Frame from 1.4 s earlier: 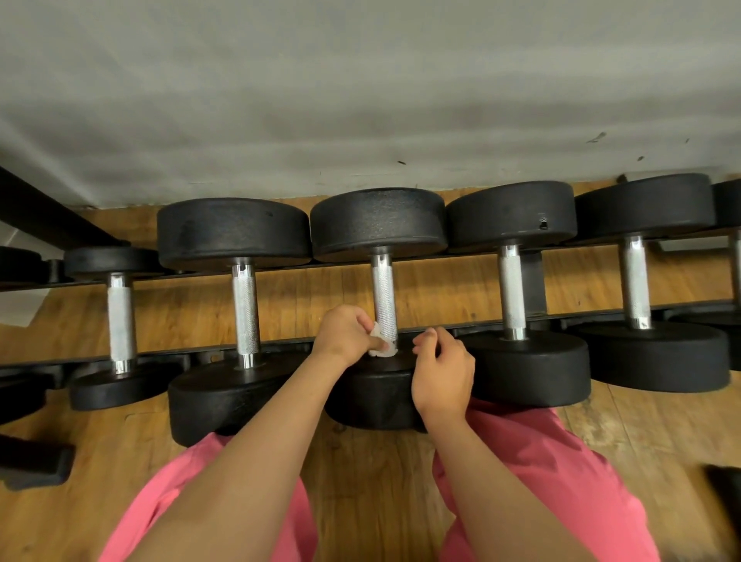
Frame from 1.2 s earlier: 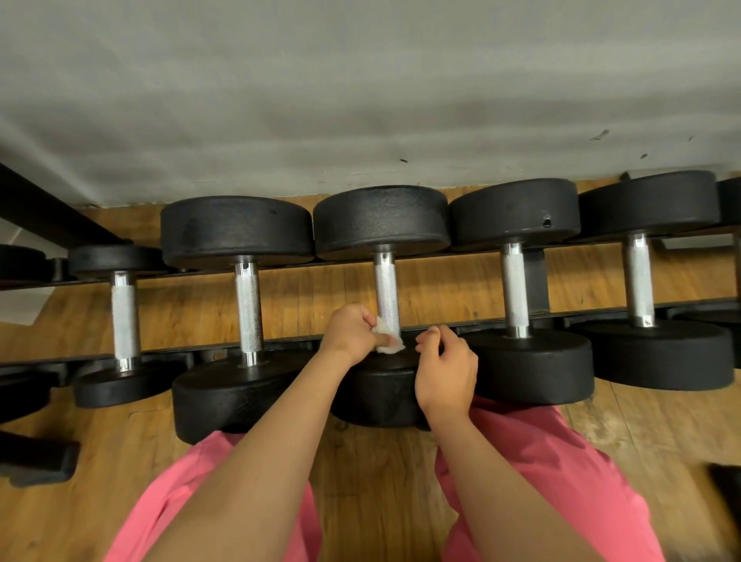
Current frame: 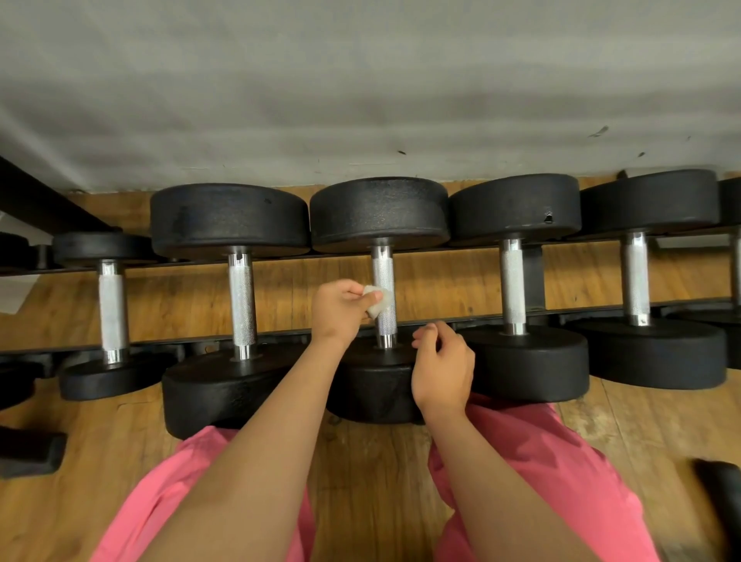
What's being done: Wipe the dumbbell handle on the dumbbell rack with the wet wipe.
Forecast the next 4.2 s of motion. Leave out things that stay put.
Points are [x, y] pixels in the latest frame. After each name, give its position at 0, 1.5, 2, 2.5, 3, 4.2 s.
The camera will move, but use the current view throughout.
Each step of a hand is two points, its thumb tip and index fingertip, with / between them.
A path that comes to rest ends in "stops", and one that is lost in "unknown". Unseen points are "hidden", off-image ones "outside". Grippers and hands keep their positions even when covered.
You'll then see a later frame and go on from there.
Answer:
white wet wipe: [375, 300] [387, 261] [385, 337] [395, 332] [570, 300] [536, 175]
left hand: [379, 295]/[375, 295] [388, 256]/[375, 258] [400, 341]/[378, 328] [406, 327]/[402, 331] [531, 309]/[542, 294] [513, 327]/[528, 327]
right hand: [434, 326]/[413, 339] [432, 328]/[415, 339] [429, 328]/[414, 339] [422, 322]/[412, 328] [578, 306]/[582, 292] [544, 175]/[536, 171]

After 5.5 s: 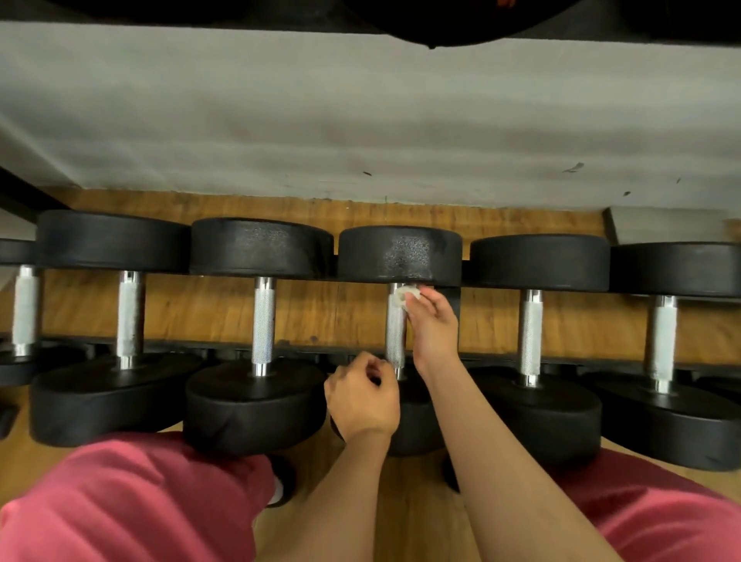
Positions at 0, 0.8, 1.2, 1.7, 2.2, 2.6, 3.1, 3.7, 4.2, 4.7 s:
white wet wipe: [405, 295] [406, 293] [410, 295] [408, 299] [404, 304] [410, 310] [406, 312] [406, 322] [407, 325] [404, 350]
right hand: [403, 299]/[411, 290] [401, 292]/[402, 291] [404, 294]/[404, 294] [405, 300]/[405, 301] [399, 307]/[400, 310] [404, 311]/[407, 318] [401, 315]/[401, 321] [398, 326]/[406, 335] [400, 328]/[407, 338] [398, 353]/[413, 363]

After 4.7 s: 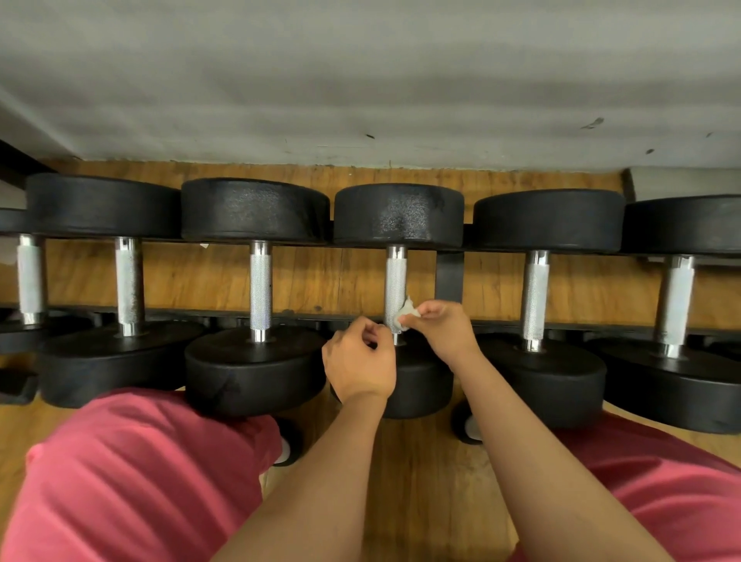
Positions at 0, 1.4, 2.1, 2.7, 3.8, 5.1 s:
white wet wipe: [404, 315] [401, 333] [408, 293] [406, 277] [369, 334] [389, 337]
left hand: [377, 323]/[382, 336] [380, 325]/[384, 334] [378, 325]/[385, 335] [379, 322]/[385, 335] [368, 329]/[368, 325] [394, 343]/[396, 325]
right hand: [398, 318]/[413, 328] [385, 347]/[390, 339] [398, 294]/[405, 287] [396, 281]/[411, 281] [416, 328]/[410, 314] [429, 328]/[417, 329]

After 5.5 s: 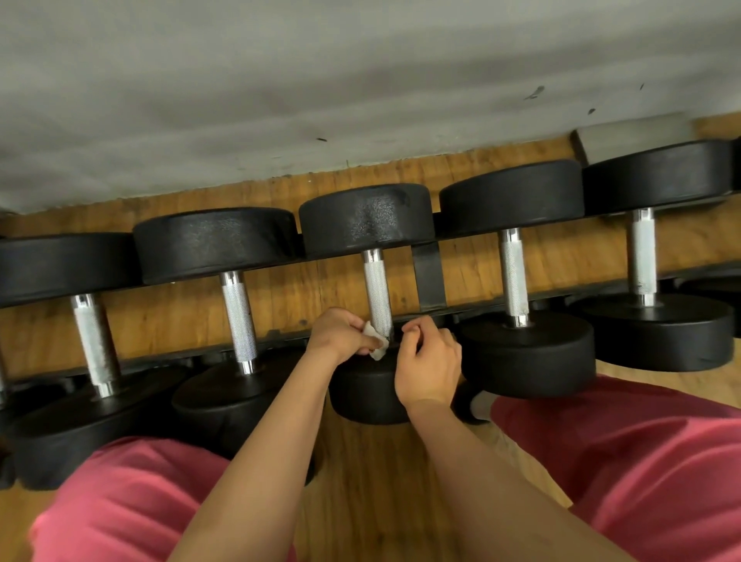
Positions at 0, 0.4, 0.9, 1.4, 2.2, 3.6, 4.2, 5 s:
white wet wipe: [375, 341] [379, 340] [382, 340] [381, 332] [384, 324] [380, 301] [384, 269] [383, 269]
left hand: [381, 344]/[374, 332] [385, 344]/[379, 337] [390, 337]/[383, 331] [385, 326]/[376, 321] [391, 315]/[376, 322] [371, 286]/[370, 285] [376, 253]/[369, 256] [373, 256]/[370, 264]

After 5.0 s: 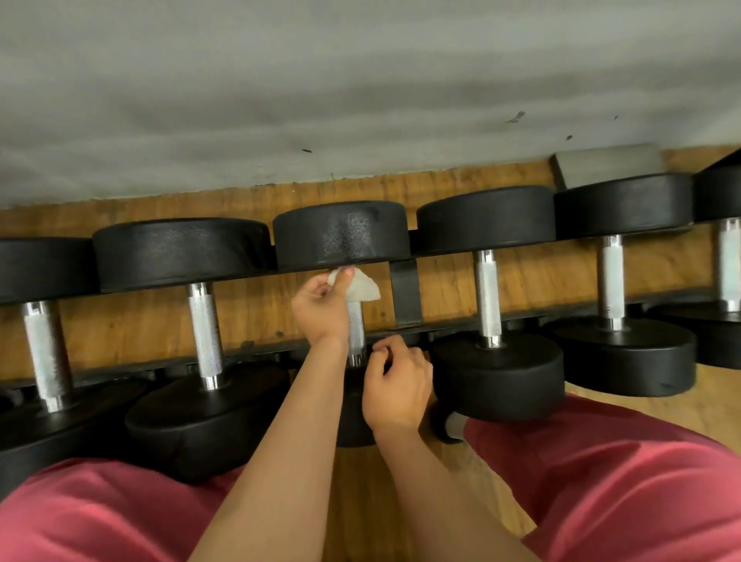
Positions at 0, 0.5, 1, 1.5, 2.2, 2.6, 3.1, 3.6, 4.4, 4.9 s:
white wet wipe: [358, 285] [351, 287] [357, 290] [351, 301] [343, 356] [344, 297] [373, 357] [549, 364] [546, 295] [497, 237]
left hand: [349, 271]/[345, 280] [342, 271]/[338, 277] [353, 273]/[343, 276] [344, 285]/[341, 286] [359, 360]/[349, 347] [342, 284]/[337, 285] [374, 348]/[369, 344] [486, 376]/[497, 371] [479, 349]/[484, 345] [503, 332]/[497, 335]
right hand: [383, 345]/[374, 346] [379, 344]/[368, 349] [383, 343]/[372, 349] [384, 344]/[372, 347] [387, 344]/[375, 347] [385, 345]/[374, 348] [376, 353]/[374, 334] [550, 367]/[547, 358] [551, 307]/[546, 289] [509, 251]/[496, 238]

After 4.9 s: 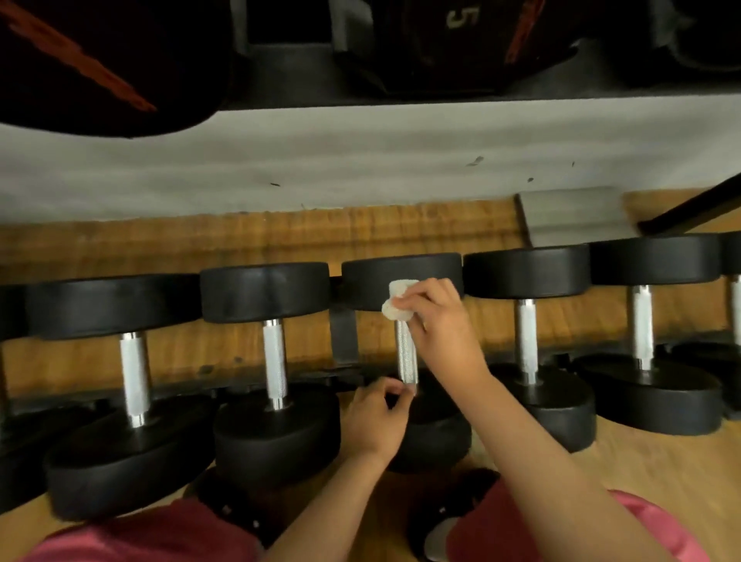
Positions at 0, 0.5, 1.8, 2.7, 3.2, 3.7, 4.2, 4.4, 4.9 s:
white wet wipe: [399, 300] [446, 321] [417, 316] stops
left hand: [412, 384]/[409, 386] [393, 384]/[401, 387] stops
right hand: [411, 313]/[398, 301] [449, 326]/[447, 320] [410, 318]/[410, 318] [409, 315]/[409, 318] [409, 318]/[411, 315] [410, 316]/[416, 312] [406, 319]/[409, 310] [411, 319]/[412, 312] [410, 321]/[409, 321]

